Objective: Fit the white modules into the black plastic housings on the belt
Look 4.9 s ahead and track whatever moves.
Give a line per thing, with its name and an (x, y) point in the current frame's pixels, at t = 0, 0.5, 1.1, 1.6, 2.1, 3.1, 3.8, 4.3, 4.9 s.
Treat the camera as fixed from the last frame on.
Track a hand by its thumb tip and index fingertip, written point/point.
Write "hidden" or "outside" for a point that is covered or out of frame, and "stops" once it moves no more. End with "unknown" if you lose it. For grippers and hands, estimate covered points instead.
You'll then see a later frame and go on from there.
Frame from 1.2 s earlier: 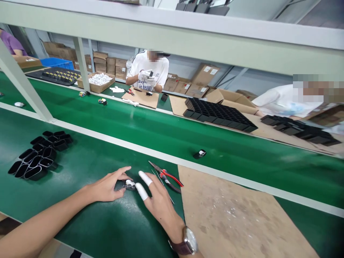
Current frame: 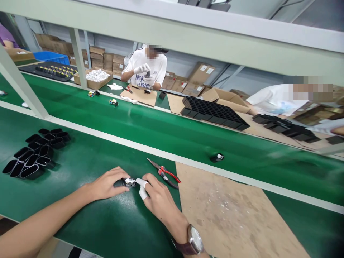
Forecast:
black plastic housing with white module: (129, 183) (129, 183) (129, 183) (145, 180) (145, 169) (167, 137) stops
metal tweezers: (144, 186) (146, 184) (151, 176) (151, 176) (156, 178) (156, 178) (152, 175) (152, 180) (154, 184)
small white module: (25, 105) (25, 105) (25, 105) (25, 105) (25, 105) (25, 105) (125, 143) (148, 172) (148, 172)
left hand: (129, 189)/(131, 181) (127, 188)/(132, 181) (127, 191)/(131, 179) (128, 187)/(134, 187) (123, 160)/(120, 164) (105, 121)/(103, 117) (112, 143)/(115, 141) (140, 173)/(137, 175) (141, 176)/(139, 176)
right hand: (145, 185)/(138, 186) (151, 185)/(145, 190) (155, 178)/(148, 174) (149, 177)/(143, 171) (145, 181)/(139, 177) (149, 187)/(141, 182) (156, 181)/(150, 177) (155, 185)/(149, 177) (156, 186)/(149, 180)

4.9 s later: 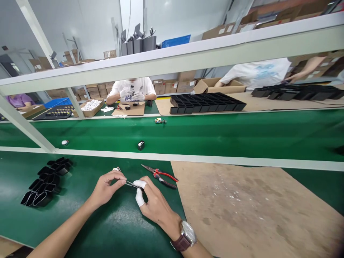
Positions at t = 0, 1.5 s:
metal tweezers: (135, 186) (151, 181)
left hand: (126, 182)/(127, 182) (108, 168)/(110, 157)

